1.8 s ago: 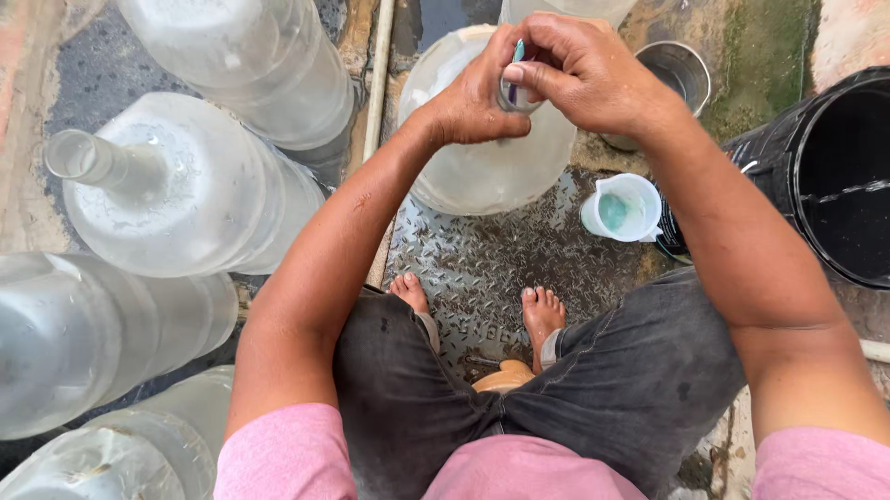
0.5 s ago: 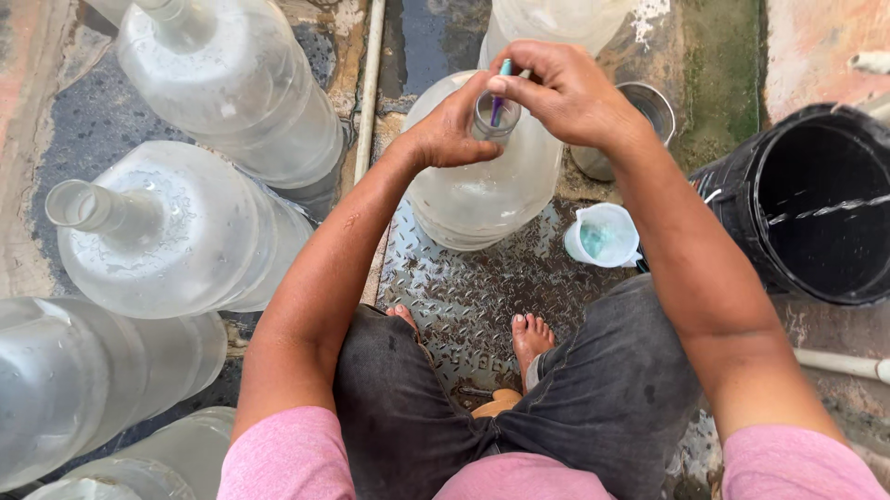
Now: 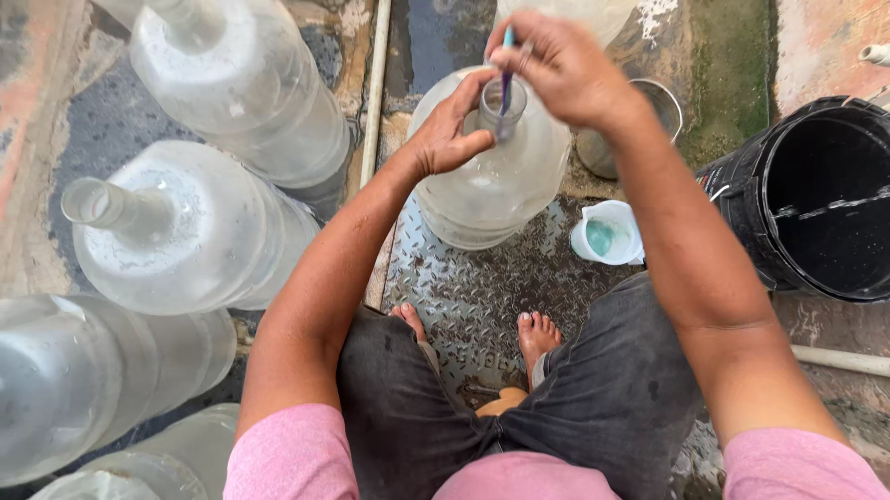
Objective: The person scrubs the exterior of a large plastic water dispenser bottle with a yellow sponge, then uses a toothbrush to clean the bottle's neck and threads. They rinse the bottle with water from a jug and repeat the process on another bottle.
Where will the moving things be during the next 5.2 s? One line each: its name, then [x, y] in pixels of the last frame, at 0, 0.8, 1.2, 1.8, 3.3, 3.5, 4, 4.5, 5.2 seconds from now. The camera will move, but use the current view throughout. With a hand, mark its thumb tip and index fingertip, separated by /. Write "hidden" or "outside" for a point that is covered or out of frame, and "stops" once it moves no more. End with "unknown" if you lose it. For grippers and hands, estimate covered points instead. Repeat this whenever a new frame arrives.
purple and teal toothbrush: [506, 81] [504, 84] [508, 69] [488, 86] [477, 107] [489, 87] [480, 100] [488, 104] [500, 114]
large clear water bottle with an X mark: [488, 158] [475, 165] [470, 153] [466, 158] [461, 172] [463, 163] [464, 167] [471, 169] [482, 182]
left hand: [492, 144]/[498, 71] [482, 145]/[494, 73] [497, 143]/[479, 86] [469, 143]/[484, 90] [470, 151]/[474, 65] [482, 157]/[479, 73] [481, 146]/[481, 67] [499, 148]/[481, 92] [513, 146]/[495, 90]
right hand: [490, 57]/[491, 57] [505, 50]/[500, 59] [502, 52]/[502, 64] [489, 62]/[493, 68] [468, 65]/[469, 61] [479, 51]/[483, 53] [484, 71]/[490, 69] [481, 70]/[480, 76] [491, 84]/[490, 98]

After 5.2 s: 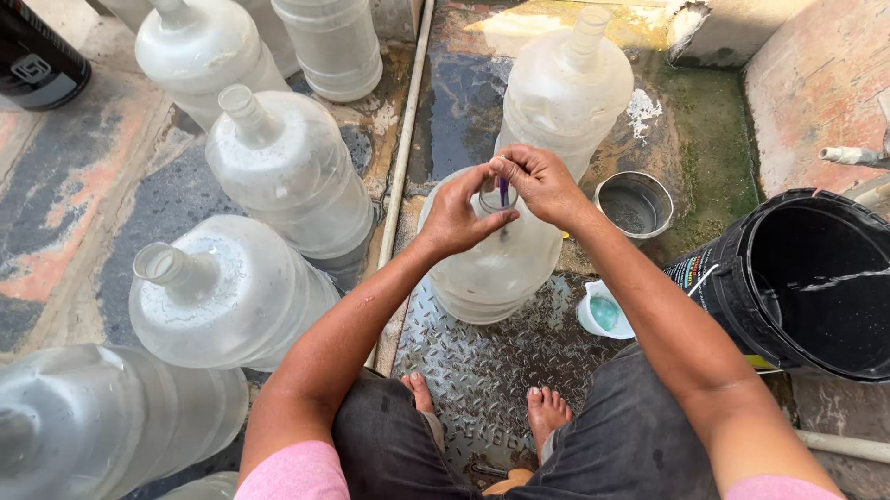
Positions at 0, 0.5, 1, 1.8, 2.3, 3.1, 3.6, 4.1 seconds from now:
purple and teal toothbrush: [503, 190] [525, 174] [519, 190] [529, 185] [505, 201] [516, 184] [504, 200] [520, 189]
large clear water bottle with an X mark: [488, 247] [500, 251] [512, 252] [498, 253] stops
left hand: [515, 217]/[499, 171] [521, 222]/[501, 171] [529, 228]/[514, 187] [528, 228]/[512, 178] [524, 225]/[504, 173] [513, 233]/[510, 187] [527, 227]/[503, 176] [530, 227]/[503, 187]
right hand: [496, 167]/[496, 178] [519, 144]/[513, 155] [512, 161]/[514, 173] [519, 147]/[516, 163] [496, 173]/[499, 181] [512, 153]/[518, 158] [492, 179]/[497, 183] [507, 164]/[503, 173]

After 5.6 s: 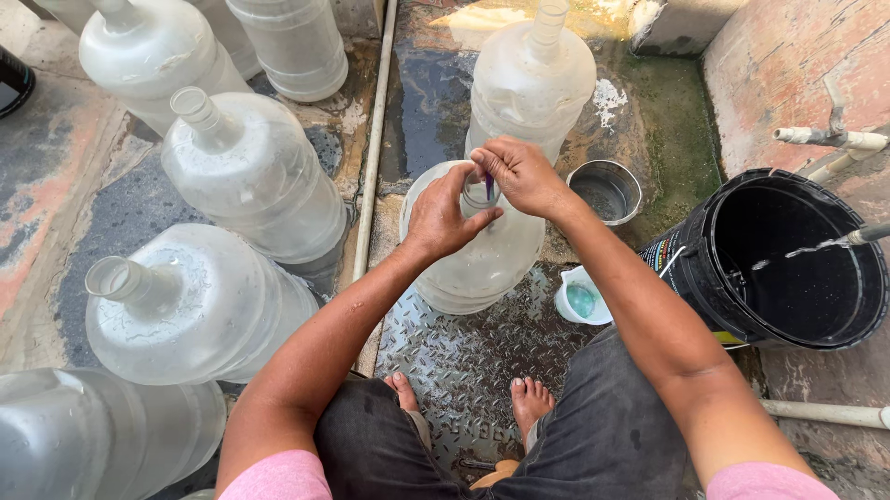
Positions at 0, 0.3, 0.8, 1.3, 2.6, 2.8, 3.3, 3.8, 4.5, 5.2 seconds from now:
purple and teal toothbrush: [489, 186] [490, 181] [484, 189] [496, 178] [495, 180] [516, 177] [484, 204] [456, 231] [465, 231] [449, 221]
large clear water bottle with an X mark: [471, 237] [468, 241] [466, 251] [472, 245] [469, 243] [466, 243] [436, 229] [416, 218] [409, 199] [412, 185]
left hand: [498, 216]/[478, 172] [487, 223]/[477, 159] [496, 223]/[470, 178] [494, 222]/[474, 166] [491, 223]/[475, 167] [484, 219]/[472, 162] [420, 192]/[404, 145] [370, 182]/[344, 143] [360, 153]/[332, 131] [367, 151]/[342, 125]
right hand: [477, 155]/[484, 175] [484, 140]/[490, 165] [482, 143]/[480, 170] [491, 142]/[487, 160] [503, 153]/[514, 156] [535, 162]/[544, 159] [507, 249]/[495, 214] [478, 261]/[471, 230] [475, 255]/[476, 247] [466, 241]/[469, 234]

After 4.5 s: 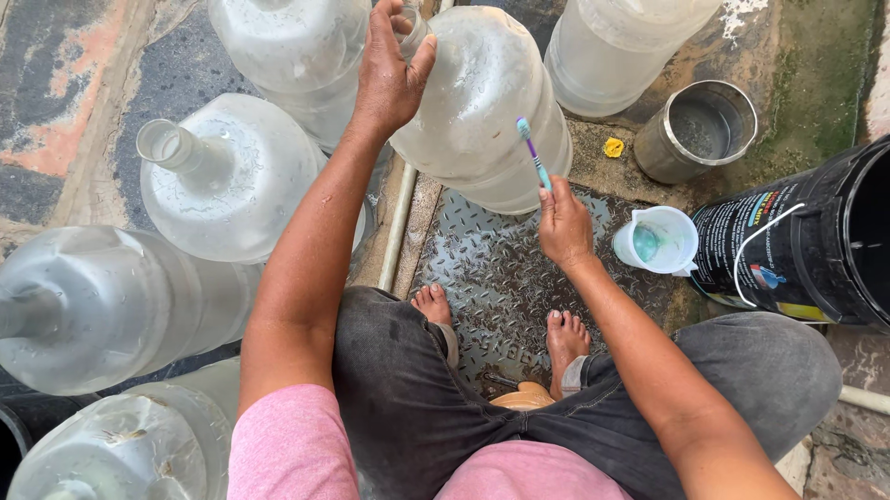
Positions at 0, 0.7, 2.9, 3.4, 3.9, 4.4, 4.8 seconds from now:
purple and teal toothbrush: [537, 158] [522, 145] [484, 167] [540, 140] [543, 143] [581, 143] [556, 132]
large clear water bottle with an X mark: [480, 110] [489, 93] hidden [456, 161] [479, 156] [498, 140] [509, 135]
right hand: [543, 189]/[546, 179] [537, 172]/[542, 164] [507, 190]/[506, 158] [542, 176]/[545, 140] [556, 177]/[551, 142] [614, 178]/[588, 149] [599, 160]/[585, 115]

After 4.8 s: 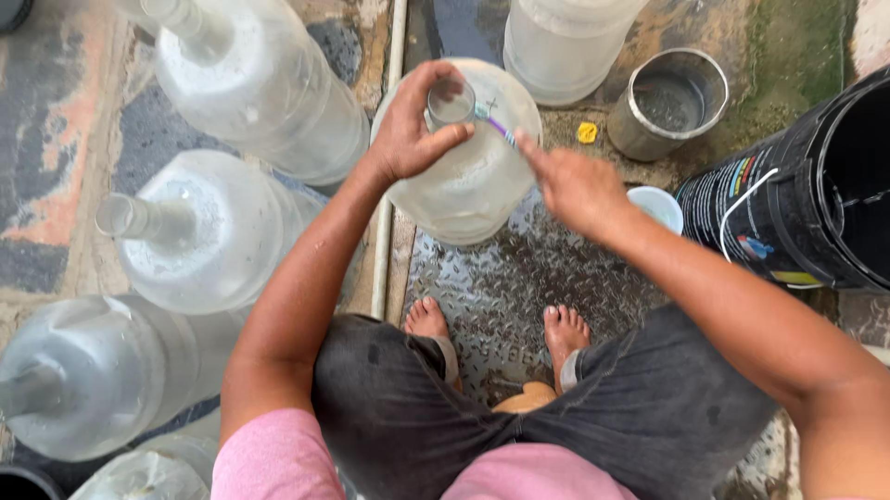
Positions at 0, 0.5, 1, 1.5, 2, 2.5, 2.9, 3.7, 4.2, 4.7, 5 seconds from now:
purple and teal toothbrush: [509, 136] [544, 126] [510, 101] [481, 70] [482, 108] [491, 77] [511, 58] [516, 80] [499, 104] [505, 79] [508, 67]
large clear water bottle with an X mark: [456, 150] [460, 142] [436, 159] [436, 155] [459, 151] [463, 160] [471, 156] [483, 153] [482, 161] [479, 151] [474, 158]
left hand: [470, 127]/[459, 72] [474, 122]/[464, 67] [480, 131]/[469, 77] [485, 135]/[472, 76] [500, 138]/[489, 68] [501, 151]/[483, 94] [496, 146]/[487, 70] [498, 150]/[504, 76] [509, 148]/[494, 80] [508, 149]/[496, 64] [511, 141]/[492, 65]
right hand: [556, 157]/[534, 116] [567, 165]/[562, 123] [573, 116]/[559, 97] [474, 53]/[487, 49] [464, 25]/[490, 53] [475, 9]/[485, 43] outside/[495, 27] outside/[520, 36] [482, 30]/[510, 54] [481, 49]/[492, 59] [492, 27]/[515, 15]

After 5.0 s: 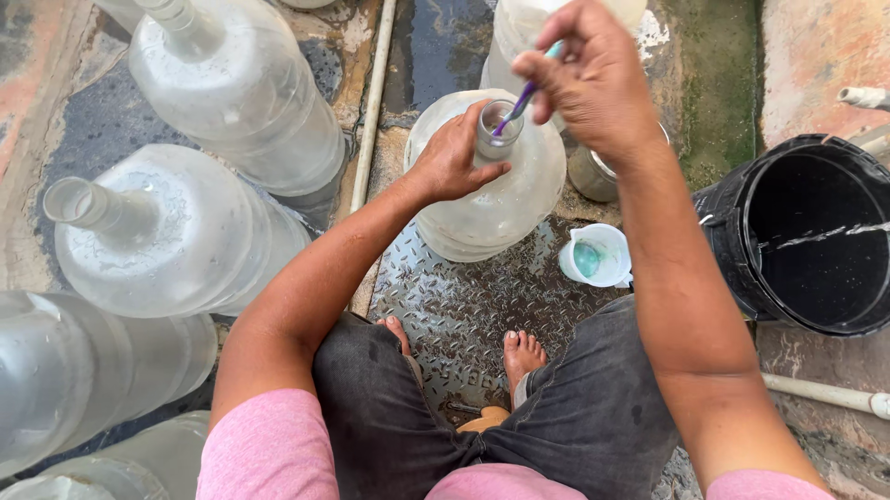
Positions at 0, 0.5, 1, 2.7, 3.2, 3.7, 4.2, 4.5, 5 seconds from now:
purple and teal toothbrush: [526, 96] [523, 101] [511, 113] [504, 112] [502, 127] [477, 138] [497, 115] [498, 105] [489, 126]
left hand: [506, 166]/[495, 96] [484, 170]/[493, 101] [501, 166]/[492, 94] [479, 132]/[476, 48] unknown
right hand: [517, 60]/[536, 53] [521, 52]/[520, 81] [515, 93]/[525, 74] [501, 98]/[510, 94] [497, 100]/[509, 94] [480, 123]/[492, 118] [495, 100]/[498, 96] [493, 84]/[490, 87] [486, 97]/[481, 101]

